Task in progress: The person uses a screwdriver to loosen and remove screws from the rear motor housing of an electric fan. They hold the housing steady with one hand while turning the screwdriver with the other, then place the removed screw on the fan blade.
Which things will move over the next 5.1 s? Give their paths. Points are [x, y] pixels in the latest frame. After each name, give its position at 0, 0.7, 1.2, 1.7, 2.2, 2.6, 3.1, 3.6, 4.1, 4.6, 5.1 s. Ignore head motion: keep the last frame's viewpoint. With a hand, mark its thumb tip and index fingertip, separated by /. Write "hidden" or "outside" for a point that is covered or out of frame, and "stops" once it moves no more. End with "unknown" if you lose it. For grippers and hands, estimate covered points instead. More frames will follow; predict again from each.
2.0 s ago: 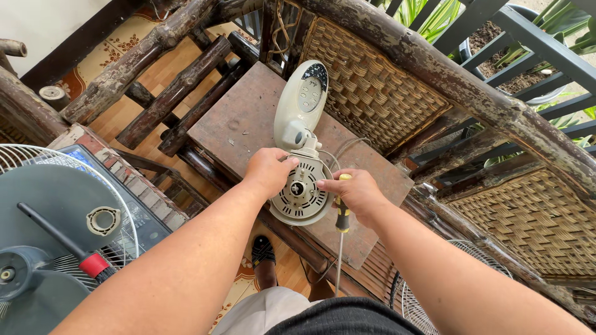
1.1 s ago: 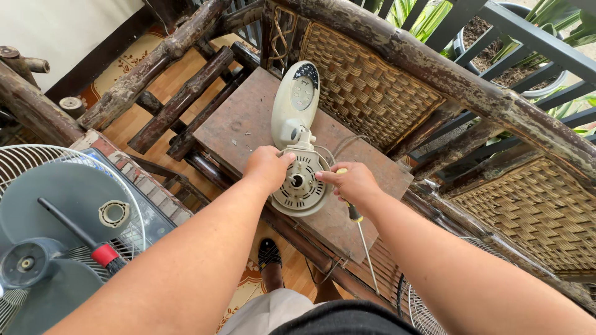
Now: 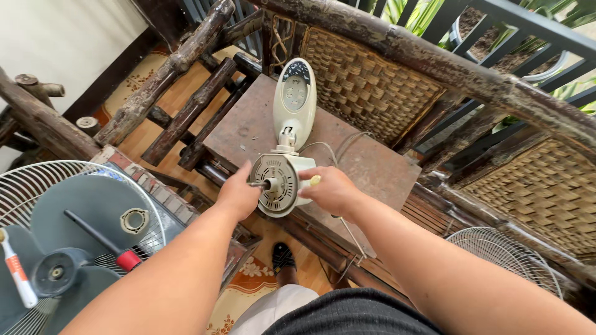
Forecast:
cream electric fan body with motor housing: [287, 147] [272, 153] [275, 150] [274, 146] [293, 146] [303, 145] stops
long screwdriver with yellow and black handle: [339, 217] [322, 202] [313, 186] [334, 204] [363, 199] [390, 154] [393, 169] [386, 171] [383, 170] stops
left hand: [256, 191]/[250, 158] [261, 190]/[255, 181] [288, 200]/[262, 172] [292, 194]/[268, 162] [294, 191]/[295, 165] [309, 187]/[309, 164] [324, 182]/[308, 159] stops
right hand: [300, 194]/[297, 176] [268, 177]/[285, 181] [275, 168]/[292, 168] [288, 177]/[293, 170] [338, 171]/[334, 167] [389, 123]/[399, 140] [436, 121]/[423, 142] [415, 128]/[404, 153] [411, 131]/[401, 152] [402, 130]/[395, 152] [407, 132]/[399, 152]

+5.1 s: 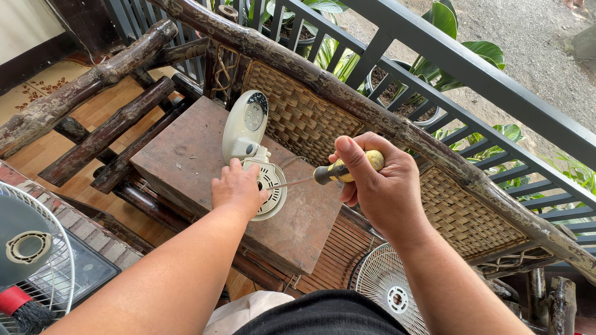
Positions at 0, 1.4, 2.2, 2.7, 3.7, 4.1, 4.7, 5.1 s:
long screwdriver with yellow and black handle: [322, 175] [305, 159] [307, 161] [304, 166] [311, 158] [311, 155] [309, 158] [311, 166]
left hand: [268, 195]/[255, 175] [269, 194]/[257, 175] [265, 194]/[257, 174] [259, 194]/[257, 176] stops
right hand: [344, 142]/[337, 161] [297, 143]/[295, 126] [299, 136]/[316, 115] [296, 155]/[304, 146] [309, 130]/[326, 116] [306, 136]/[304, 119] [319, 129]/[342, 144] [296, 157]/[299, 128]

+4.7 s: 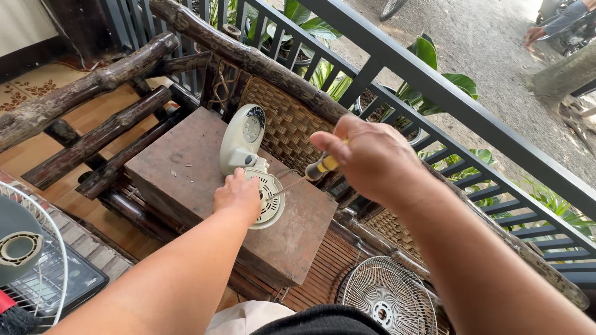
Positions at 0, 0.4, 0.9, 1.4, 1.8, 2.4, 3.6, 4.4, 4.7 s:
long screwdriver with yellow and black handle: [313, 172] [317, 179] [313, 176] [315, 189] [317, 189] [310, 186] [315, 172] [309, 177] [308, 176]
left hand: [251, 202]/[253, 189] [251, 204]/[254, 188] [255, 205]/[252, 186] [260, 209]/[253, 186] [265, 210]/[247, 182] stops
right hand: [324, 146]/[343, 160] [305, 170]/[306, 144] [320, 186]/[336, 174] [317, 183]/[346, 197] [327, 195]/[333, 185] [322, 185]/[339, 182] [338, 169]/[333, 162] [330, 181]/[324, 168] [316, 172]/[328, 171]

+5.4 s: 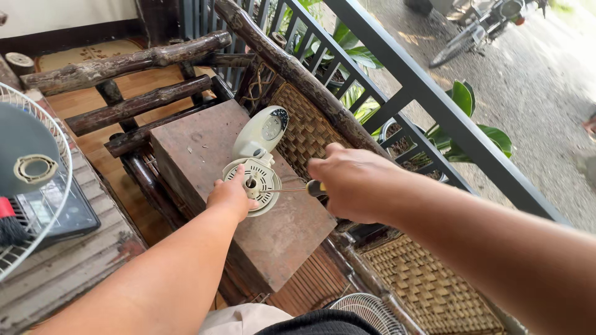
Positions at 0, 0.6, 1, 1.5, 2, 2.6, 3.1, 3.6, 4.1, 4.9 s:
long screwdriver with yellow and black handle: [314, 188] [325, 172] [330, 163] [340, 180] [358, 182] [369, 195] [366, 221] [352, 225] [369, 201] [284, 188]
left hand: [255, 207]/[238, 164] [259, 211]/[244, 167] [260, 211]/[245, 166] [262, 215]/[251, 172] [258, 213]/[233, 172] [251, 210]/[227, 170] [248, 203]/[239, 186] [258, 204]/[254, 192] [248, 193]/[247, 196] [229, 175]/[217, 184]
right hand: [338, 201]/[320, 179] [340, 181]/[336, 159] [350, 159]/[348, 158] [352, 187]/[355, 169] [369, 185]/[382, 185] [385, 196]/[389, 202] [382, 223]/[386, 230] [364, 226]/[370, 233] [390, 218]/[377, 212] [266, 197]/[269, 201]

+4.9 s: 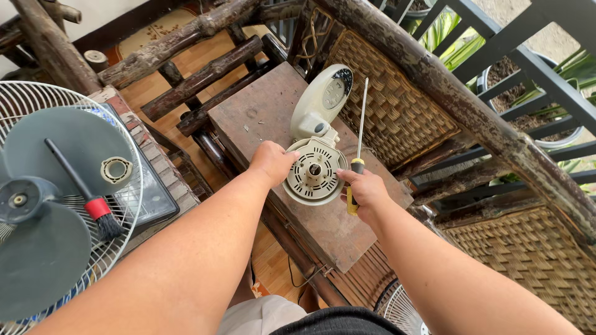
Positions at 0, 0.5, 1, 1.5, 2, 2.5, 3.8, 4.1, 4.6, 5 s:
left hand: [297, 153]/[287, 162] [292, 149]/[287, 161] [287, 149]/[284, 160] [288, 145]/[285, 159] [294, 161]/[288, 171] [292, 161]/[288, 167] [294, 164]/[294, 171] [293, 161]/[294, 167] [291, 175]/[288, 185] [281, 174]/[286, 180]

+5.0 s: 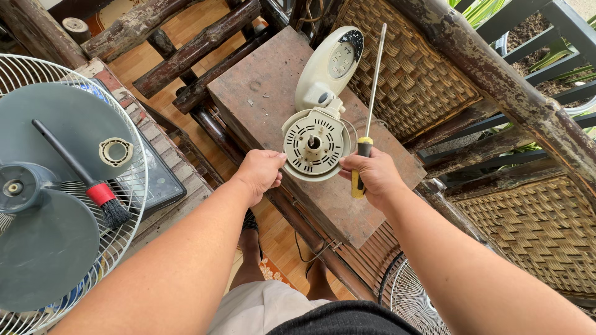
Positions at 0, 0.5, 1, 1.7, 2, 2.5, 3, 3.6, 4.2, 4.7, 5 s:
long screwdriver with yellow and black handle: [365, 136] [369, 140] [371, 138] [374, 137] [374, 135] [365, 138] [365, 140] [366, 140] [336, 116] [315, 116] [317, 117]
left hand: [286, 156]/[291, 163] [292, 157]/[289, 166] [281, 151]/[285, 158] [304, 123]/[292, 138] [295, 117]/[291, 136] [286, 122]/[287, 142] [286, 119]/[288, 139] [304, 136]/[294, 140] [304, 136]/[294, 140] [295, 156]/[292, 170] [293, 157]/[292, 160]
right hand: [342, 160]/[348, 157] [347, 160]/[349, 152] [349, 160]/[350, 154] [351, 156]/[354, 154] [350, 155]/[354, 154] [341, 161]/[347, 157] [339, 160]/[346, 157] [336, 157]/[341, 154] [308, 138]/[333, 139] [315, 143]/[328, 146] [311, 138]/[324, 144]

